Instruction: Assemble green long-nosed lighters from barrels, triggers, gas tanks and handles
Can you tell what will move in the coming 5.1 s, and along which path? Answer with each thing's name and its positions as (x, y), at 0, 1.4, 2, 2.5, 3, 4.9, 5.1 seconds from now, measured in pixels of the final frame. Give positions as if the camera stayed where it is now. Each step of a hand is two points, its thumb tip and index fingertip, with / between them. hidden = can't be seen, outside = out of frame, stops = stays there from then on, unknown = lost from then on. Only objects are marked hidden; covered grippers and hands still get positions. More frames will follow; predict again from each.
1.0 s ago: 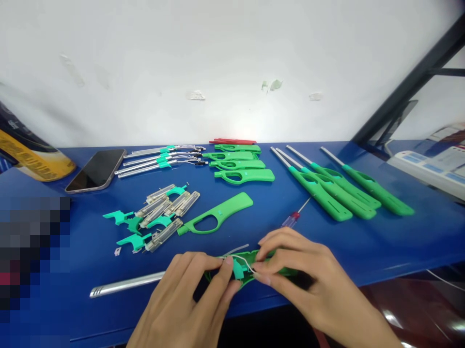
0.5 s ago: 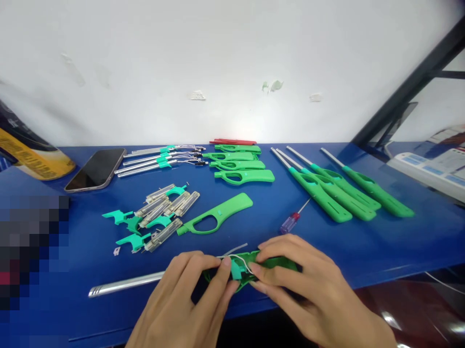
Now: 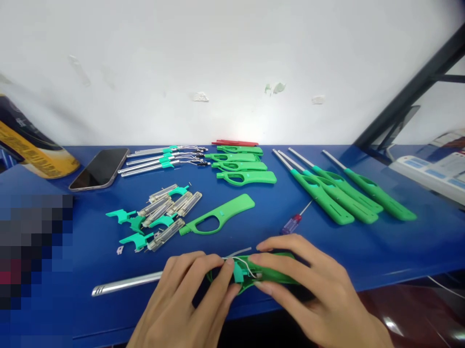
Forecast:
green lighter body with metal barrel and trigger: (222, 271) (217, 272) (216, 270) (216, 271) (217, 270) (209, 272) (209, 272)
left hand: (222, 290)/(236, 271) (174, 269)/(205, 271) (195, 273)/(208, 269) (192, 268)/(222, 261) (194, 268)/(220, 264) (129, 251)/(137, 233) (147, 249)/(155, 239)
right hand: (263, 275)/(252, 262) (260, 279)/(241, 267) (260, 282)/(241, 262) (261, 280)/(242, 263) (260, 281)/(242, 262) (269, 277)/(253, 267) (269, 276)/(254, 267)

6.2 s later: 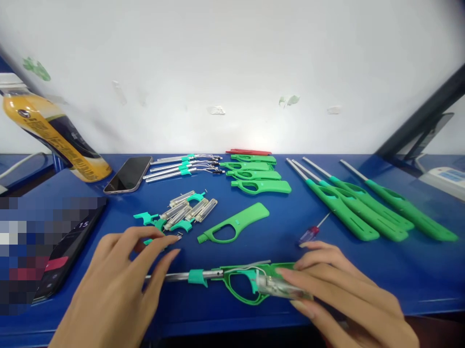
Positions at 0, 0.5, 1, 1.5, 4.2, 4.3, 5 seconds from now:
clear gas tank: (282, 287) (281, 286) (281, 284) (282, 282) (325, 265) (302, 263) (298, 265)
right hand: (298, 290)/(284, 279) (296, 288)/(285, 276) (296, 288)/(285, 276) (296, 284)/(284, 275) (326, 268)/(320, 260) (312, 261)/(302, 262) (303, 260)/(295, 262)

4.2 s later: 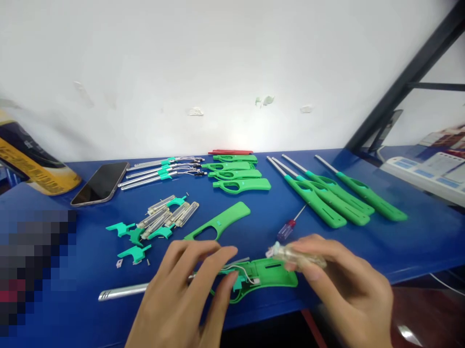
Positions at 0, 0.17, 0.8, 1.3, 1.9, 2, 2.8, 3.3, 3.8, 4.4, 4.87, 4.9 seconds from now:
clear gas tank: (297, 257) (279, 258) (276, 260) (275, 262) (275, 262) (275, 261) (269, 265) (269, 264) (271, 260) (271, 265) stops
right hand: (296, 260)/(288, 254) (283, 256)/(275, 258) (276, 256)/(269, 259) (276, 257)/(269, 261) (276, 258)/(268, 261) (276, 258)/(268, 260) (269, 269)/(259, 264) (272, 263)/(262, 261) (270, 255)/(264, 258) (266, 260)/(259, 256) (261, 266)/(255, 267) (262, 266)/(255, 267)

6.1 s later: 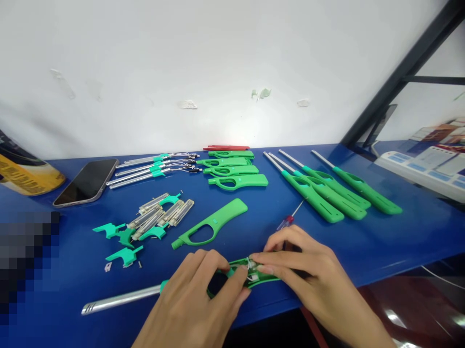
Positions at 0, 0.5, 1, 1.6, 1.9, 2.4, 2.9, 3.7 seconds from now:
green handle cover half: (211, 222) (211, 222) (211, 222) (213, 224) (216, 223) (229, 246) (238, 276) (238, 277)
left hand: (230, 289)/(246, 272) (232, 287)/(246, 272) (231, 289)/(245, 269) (203, 271)/(226, 243) (177, 260)/(204, 240) (181, 261)/(191, 228) (184, 280)/(206, 270) (176, 284)/(209, 268)
right hand: (266, 260)/(248, 259) (263, 260)/(249, 256) (279, 250)/(260, 243) (229, 223)/(210, 216) (233, 222)/(214, 214) (264, 240)/(234, 228) (280, 286)/(243, 264) (276, 285)/(242, 267)

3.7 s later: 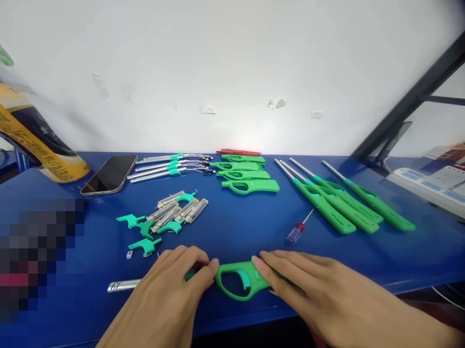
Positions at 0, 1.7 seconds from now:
green handle cover half: (254, 276) (266, 281)
left hand: (192, 277)/(223, 265) (202, 284)/(227, 265)
right hand: (293, 285)/(256, 267) (301, 291)/(270, 263)

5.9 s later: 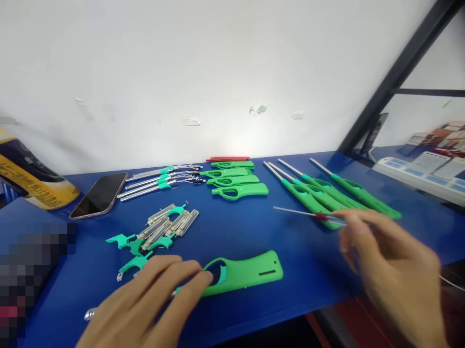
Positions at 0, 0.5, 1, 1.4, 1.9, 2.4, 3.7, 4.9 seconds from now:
screwdriver with purple and red handle: (320, 217) (450, 227) (354, 205) (345, 205) hidden (334, 262) (310, 235) (302, 226)

